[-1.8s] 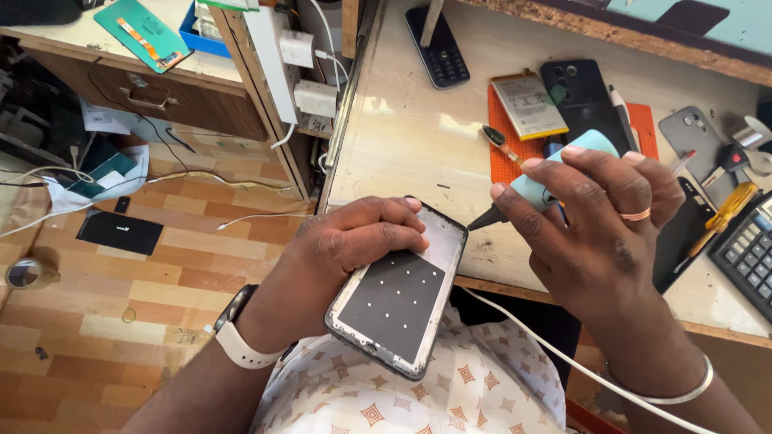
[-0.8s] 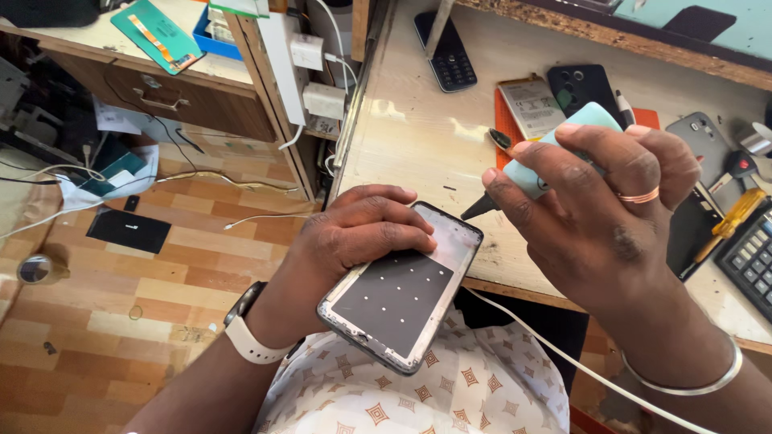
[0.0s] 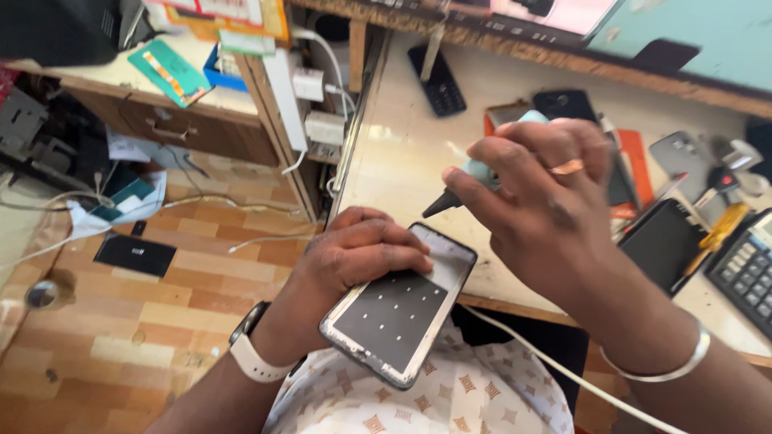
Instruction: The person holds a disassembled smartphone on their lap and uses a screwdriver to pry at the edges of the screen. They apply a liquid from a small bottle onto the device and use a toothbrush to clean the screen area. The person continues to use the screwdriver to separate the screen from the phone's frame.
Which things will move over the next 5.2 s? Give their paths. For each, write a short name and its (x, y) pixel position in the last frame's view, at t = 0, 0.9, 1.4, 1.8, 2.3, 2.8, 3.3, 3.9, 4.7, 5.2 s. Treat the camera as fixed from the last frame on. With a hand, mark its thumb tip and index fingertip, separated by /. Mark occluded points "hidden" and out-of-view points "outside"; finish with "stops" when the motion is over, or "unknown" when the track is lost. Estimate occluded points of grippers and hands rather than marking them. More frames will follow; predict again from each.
disassembled smartphone frame: (399, 305) (398, 289) (399, 291) (407, 294) (400, 296) (403, 306) (406, 299) (411, 308) (400, 306) (401, 300)
light blue bottle with black nozzle: (489, 166) outside outside outside outside outside hidden hidden hidden hidden
orange and white toothbrush: (497, 176) (497, 176) (497, 176) (497, 176) (582, 207) (661, 188) (621, 180) stops
yellow screwdriver: (720, 234) (720, 234) (720, 234) (720, 234) (720, 234) (720, 234) (720, 234) (721, 233) (561, 291) (555, 298)
left hand: (409, 307)/(426, 266) (394, 294)/(414, 260) (396, 305)/(417, 268) (397, 312)/(421, 272) (394, 320)/(420, 273) (401, 310)/(423, 278) (418, 309)/(431, 263) (414, 306)/(431, 274) (411, 290)/(418, 270) (413, 287)/(417, 268)
right hand: (491, 189)/(458, 180) outside (654, 250)/(678, 240) (620, 259)/(646, 213) (617, 243)/(618, 222) (676, 224)/(742, 188) (611, 231)/(648, 210) (702, 239)/(727, 244) (516, 268)/(553, 266) (510, 277)/(545, 274)

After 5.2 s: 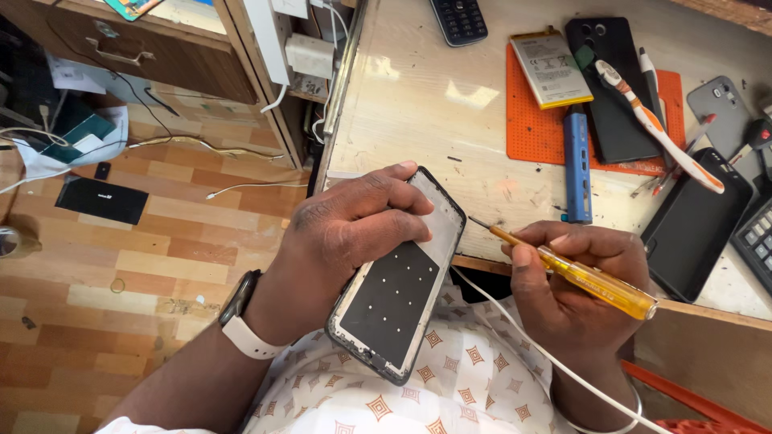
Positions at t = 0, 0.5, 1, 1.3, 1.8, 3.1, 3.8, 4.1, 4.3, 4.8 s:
yellow screwdriver: (573, 271) (569, 276) (545, 290) (563, 289) (554, 296) (544, 291) (501, 262) (517, 274) (533, 294) (555, 310)
right hand: (523, 246)/(566, 246) (519, 251)/(560, 248) (496, 256)/(539, 256) (516, 266)/(549, 258) (504, 270)/(535, 268) (499, 268)/(523, 263) (469, 249)/(493, 244) (485, 261)/(512, 259) (492, 282)/(517, 273) (508, 293)/(528, 293)

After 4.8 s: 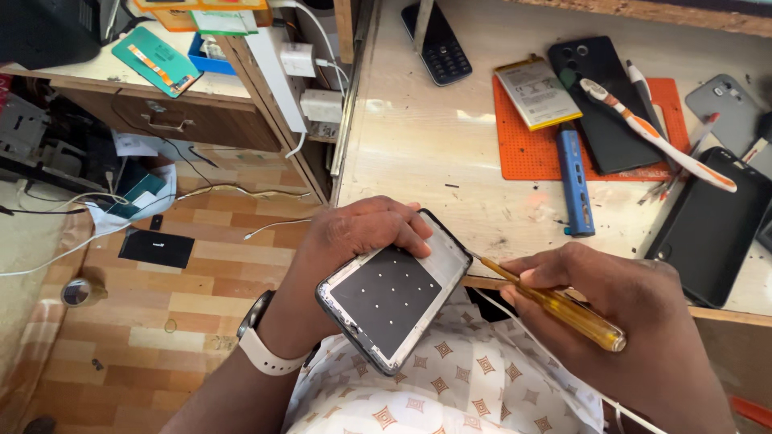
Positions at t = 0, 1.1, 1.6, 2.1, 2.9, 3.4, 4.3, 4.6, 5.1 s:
disassembled smartphone frame: (394, 291) (386, 288) (376, 285) (380, 258) (362, 213) (359, 223) (366, 225) (364, 232) (362, 224)
yellow screwdriver: (555, 304) (501, 260) (508, 285) (507, 286) (510, 293) (514, 298) (514, 296) (508, 283) (549, 282)
left hand: (414, 265)/(414, 252) (410, 283)/(409, 251) (395, 282)/(404, 257) (415, 353)/(343, 182) (324, 176)/(317, 133) (321, 180)/(317, 139) (327, 187)/(327, 145) (326, 196)/(322, 146) (333, 204)/(310, 144)
right hand: (508, 292)/(527, 290) (468, 255)/(491, 247) (472, 274)/(496, 269) (473, 271)/(498, 271) (474, 276)/(500, 276) (479, 281)/(503, 280) (474, 280)/(495, 274) (468, 265)/(491, 255) (505, 268)/(527, 251)

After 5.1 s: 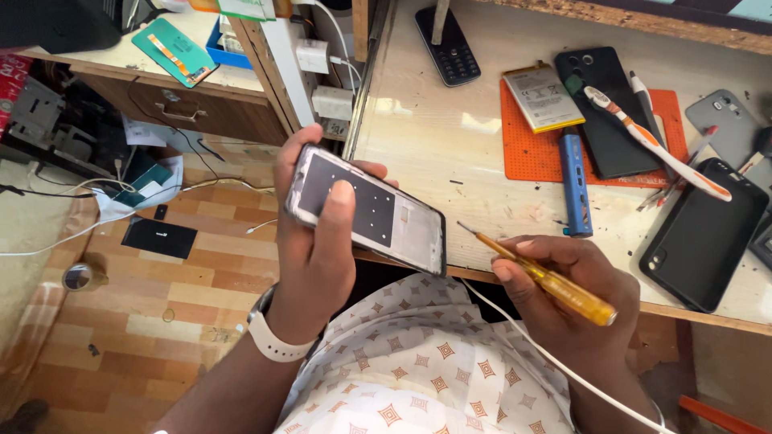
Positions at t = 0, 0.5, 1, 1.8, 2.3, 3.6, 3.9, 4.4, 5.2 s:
disassembled smartphone frame: (367, 211) (372, 214) (375, 211) (376, 213) (383, 242) (372, 262) stops
yellow screwdriver: (545, 277) (562, 350) (704, 324) (692, 372) (691, 324) (554, 298) (537, 308) (545, 308) (558, 296)
left hand: (340, 189)/(320, 131) (364, 216)/(311, 148) (366, 208)/(318, 147) (368, 210)/(318, 150) (421, 287)/(339, 173) (427, 292)/(340, 211) stops
right hand: (503, 263)/(525, 247) (517, 336)/(529, 316) (637, 316)/(646, 303) (617, 346)/(636, 333) (650, 318)/(680, 302) (501, 278)/(520, 273) (487, 282)/(500, 276) (495, 298)/(506, 288) (499, 282)/(515, 273)

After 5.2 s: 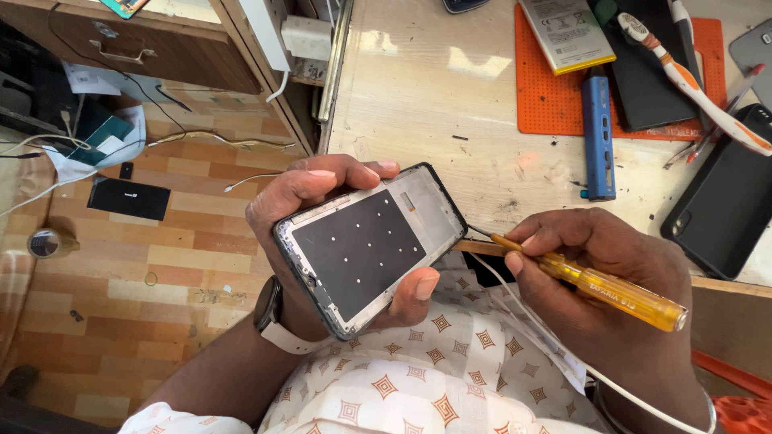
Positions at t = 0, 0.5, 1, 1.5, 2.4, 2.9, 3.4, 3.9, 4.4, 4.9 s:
disassembled smartphone frame: (370, 248) (369, 249) (370, 251) (371, 248) (375, 218) (363, 194) stops
yellow screwdriver: (586, 280) (586, 279) (585, 278) (542, 264) (544, 267) (545, 296) (546, 300) (552, 288) (521, 271) (543, 294)
left hand: (432, 277)/(325, 184) (430, 274)/(324, 182) (431, 277)/(324, 182) (428, 273)/(326, 187) (384, 217)/(301, 107) (348, 179)/(335, 91) (352, 182)/(338, 90) (352, 183)/(334, 88) (351, 185)/(330, 88) (353, 187)/(335, 92)
right hand: (515, 261)/(535, 252) (513, 256)/(532, 250) (512, 251)/(536, 245) (488, 245)/(500, 234) (491, 253)/(499, 239) (492, 277)/(501, 260) (490, 278)/(500, 266) (498, 262)/(516, 251) (470, 260)/(477, 236) (487, 269)/(505, 258)

